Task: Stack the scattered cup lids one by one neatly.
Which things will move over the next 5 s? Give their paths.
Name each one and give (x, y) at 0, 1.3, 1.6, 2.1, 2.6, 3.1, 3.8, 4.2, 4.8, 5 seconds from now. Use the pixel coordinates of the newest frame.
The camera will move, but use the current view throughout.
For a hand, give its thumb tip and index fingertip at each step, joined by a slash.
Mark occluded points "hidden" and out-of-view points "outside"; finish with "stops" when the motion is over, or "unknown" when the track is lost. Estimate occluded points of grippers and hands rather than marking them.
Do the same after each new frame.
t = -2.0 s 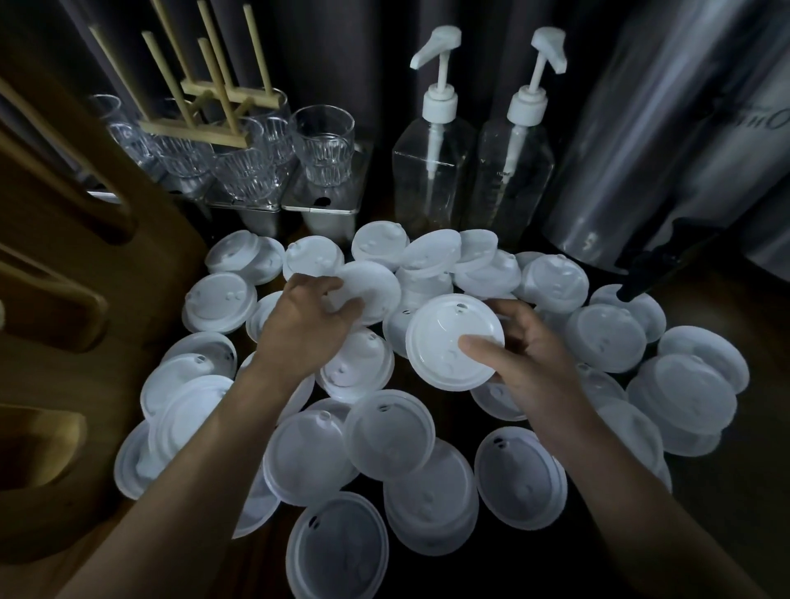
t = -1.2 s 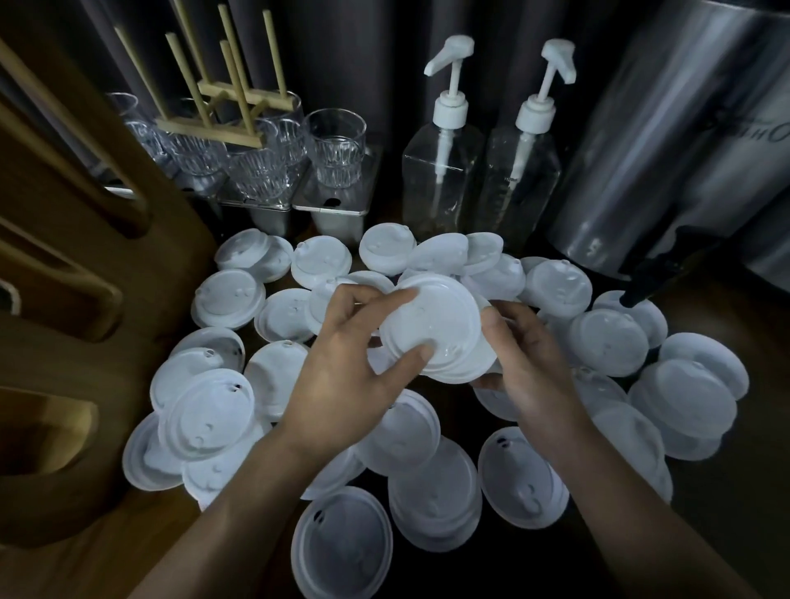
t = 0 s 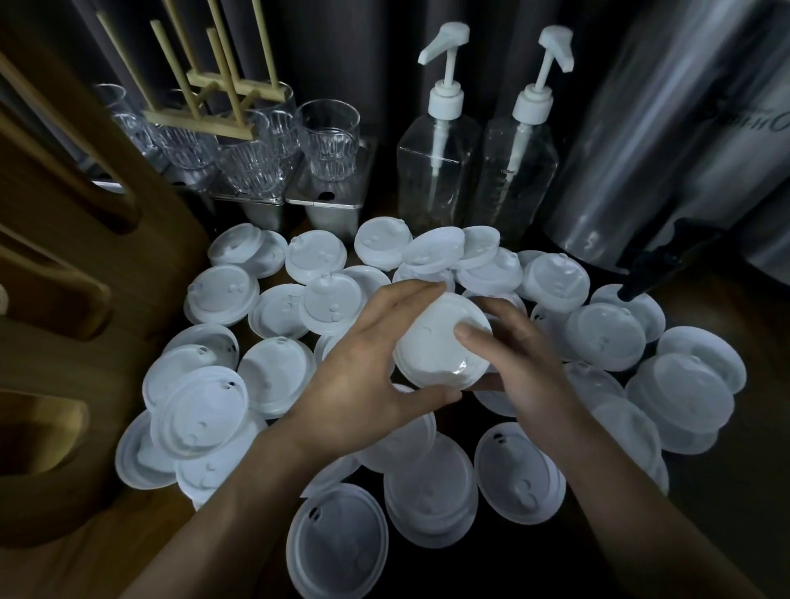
stack of white cup lids: (443, 342) (451, 340) (454, 343) (451, 349) (451, 344) (455, 333) (456, 339) (472, 315) (441, 351) (439, 350)
white cup lid: (442, 340) (452, 337) (455, 340) (451, 346) (451, 341) (455, 332) (456, 338) (484, 310) hidden hidden
white cup lid: (345, 353) (345, 353) (345, 353) (345, 353) (345, 353) (345, 353) (375, 345) (388, 324) (400, 292) (398, 288)
left hand: (457, 390)/(438, 286) (445, 367)/(412, 316) (453, 379)/(430, 293) (463, 399)/(422, 308) (459, 393)/(425, 293) (363, 321)/(340, 280) (403, 373)/(373, 320) (357, 301)/(387, 298) (373, 308)/(400, 287) (369, 305)/(397, 281)
right hand: (456, 329)/(457, 304) (498, 296)/(457, 298) (502, 297)/(458, 301) (459, 341)/(459, 307) (458, 344)/(456, 303) (462, 334)/(478, 304) (464, 339)/(476, 312) (485, 318)/(486, 296) (455, 353)/(466, 302) (452, 347)/(459, 290)

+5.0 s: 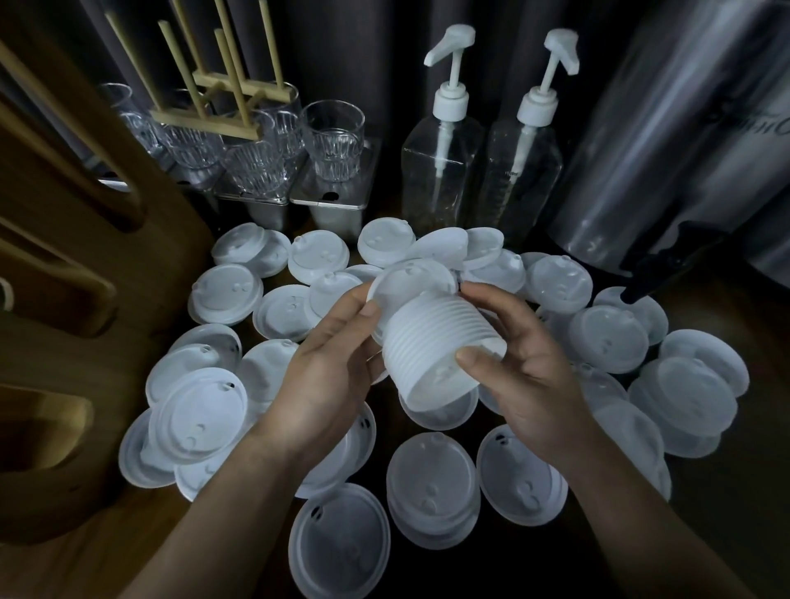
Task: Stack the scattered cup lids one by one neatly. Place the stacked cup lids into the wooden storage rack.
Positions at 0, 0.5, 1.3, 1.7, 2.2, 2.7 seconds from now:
stack of white cup lids: (443, 351) (442, 338) (426, 328) (369, 317) (147, 293) outside
left hand: (374, 305)/(401, 282) (385, 316)/(413, 297) (385, 307)/(410, 282) (307, 281)/(338, 266) (19, 255)/(93, 239) outside
right hand: (455, 348)/(464, 291) (459, 337)/(465, 280) (439, 319)/(427, 293) (389, 316)/(391, 278) (208, 271)/(191, 245) outside

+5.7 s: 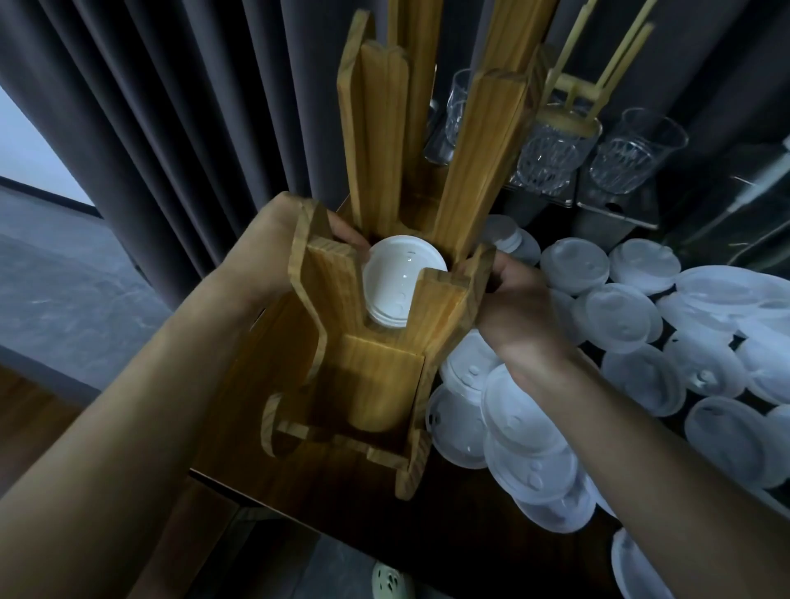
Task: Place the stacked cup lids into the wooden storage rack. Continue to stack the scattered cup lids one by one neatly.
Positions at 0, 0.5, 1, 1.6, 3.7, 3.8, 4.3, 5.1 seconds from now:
stack of white cup lids: (401, 280) (398, 281) (397, 282) (394, 266) stops
right hand: (446, 295)/(452, 286) (455, 290)/(461, 294) (435, 295)/(452, 294) (509, 194)/(515, 206) (776, 515)/(779, 504) (760, 507)/(765, 498) outside outside

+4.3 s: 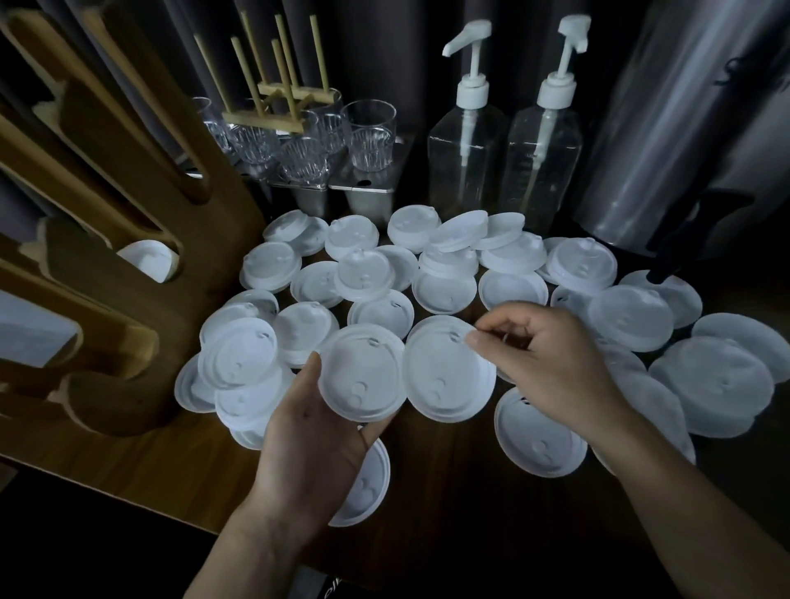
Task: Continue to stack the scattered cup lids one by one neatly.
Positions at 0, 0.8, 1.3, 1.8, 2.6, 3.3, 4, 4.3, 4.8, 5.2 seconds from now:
white cup lid: hidden (435, 400) (432, 395) (454, 371) (464, 375) (482, 361) (460, 378) (468, 385) (481, 385) (486, 387)
white cup lid: (448, 368) (438, 397) (433, 393) (454, 369) (464, 374) (484, 361) hidden hidden hidden hidden
white cup lid: (323, 390) (323, 390) (323, 390) (335, 382) (352, 346) (428, 362) (455, 376) (462, 383) (476, 384) (481, 385)
right hand: (468, 336)/(472, 340) (453, 343)/(451, 343) (449, 350)/(444, 339) (476, 353)/(475, 342) (489, 359)/(491, 346) (488, 353)/(498, 337) (487, 361)/(487, 345) (487, 354)/(491, 351) (492, 352)/(496, 349) (494, 350)/(495, 347)

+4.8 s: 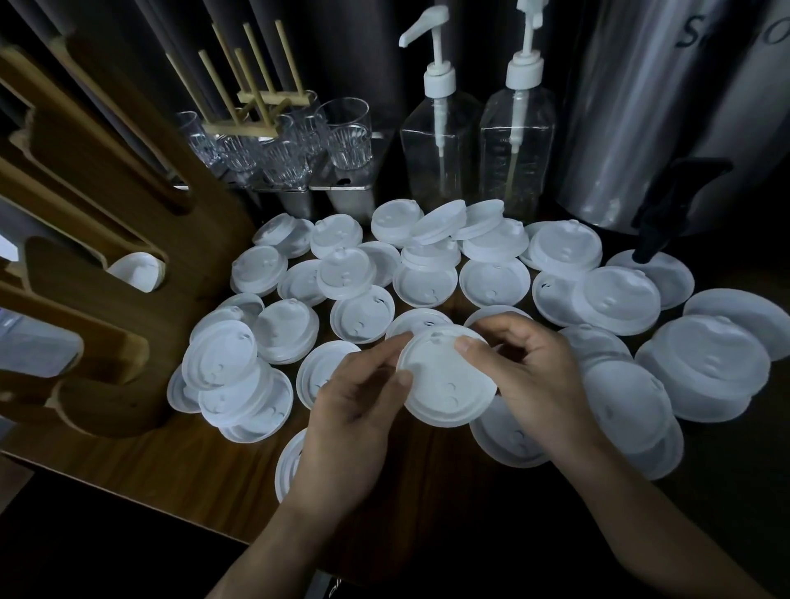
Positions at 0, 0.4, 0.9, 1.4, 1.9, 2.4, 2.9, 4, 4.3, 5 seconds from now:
white cup lid: (447, 377) (454, 378) (439, 367) (433, 374) (438, 363) (453, 342) (463, 329) (448, 348) (446, 350) (443, 331)
white cup lid: (447, 375) (454, 377) (439, 366) (432, 374) (438, 363) (453, 342) hidden hidden hidden hidden
white cup lid: (325, 369) (325, 369) (334, 372) (340, 374) (347, 361) (365, 340) (408, 349) (415, 345) (422, 350) hidden
left hand: (409, 370)/(413, 336) (426, 409)/(421, 349) (372, 350)/(381, 331) (362, 404)/(351, 372) (339, 382)/(341, 373) (321, 347)/(340, 333) (383, 364)/(392, 363) (396, 353)/(415, 361) (404, 360)/(419, 368) (422, 378)/(432, 325)
right hand: (460, 343)/(463, 340) (462, 341)/(462, 338) (459, 347)/(461, 337) (454, 353)/(457, 346) (460, 346)/(463, 336) (475, 330)/(481, 318) (474, 340)/(484, 315) (431, 393)/(462, 309) (435, 391)/(465, 296) (448, 354)/(461, 308)

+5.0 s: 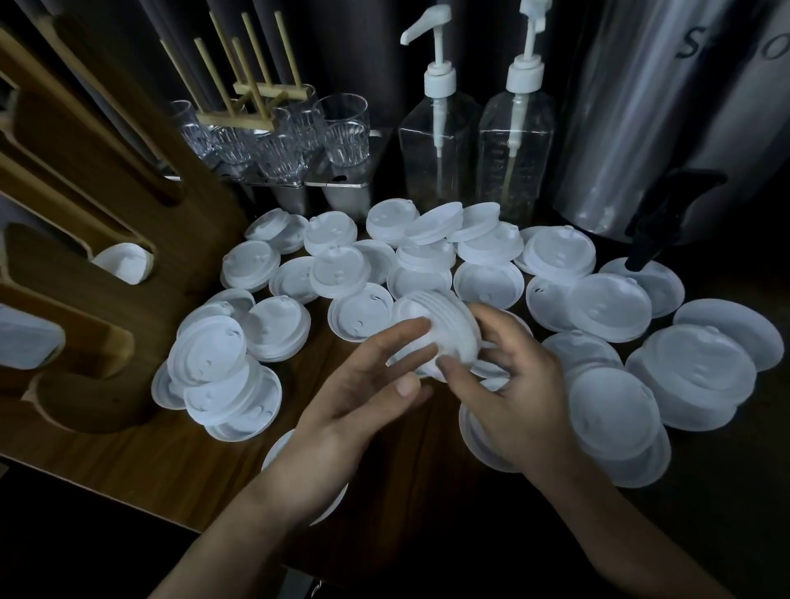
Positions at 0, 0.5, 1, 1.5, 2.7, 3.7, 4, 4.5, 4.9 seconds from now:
white cup lid: (437, 333) (434, 360) (432, 359) (442, 345) (454, 355) (460, 361) (462, 358) (441, 368) (447, 357)
white cup lid: (286, 462) (286, 462) (338, 468) (370, 379) (389, 354) (425, 327) (431, 351) hidden hidden
left hand: (415, 381)/(426, 327) (319, 421)/(334, 403) (334, 415)/(348, 413) (336, 371)/(347, 358) (370, 344)/(385, 330) (405, 352)/(426, 327) (414, 345)/(446, 339) (398, 343)/(437, 337) (394, 340)/(418, 327)
right hand: (441, 357)/(456, 310) (455, 350)/(457, 328) (453, 350)/(457, 327) (458, 339)/(478, 319) (473, 329)/(480, 311) (476, 328)/(479, 322) (480, 323)/(486, 318) (463, 337)/(472, 321) (457, 340)/(465, 316)

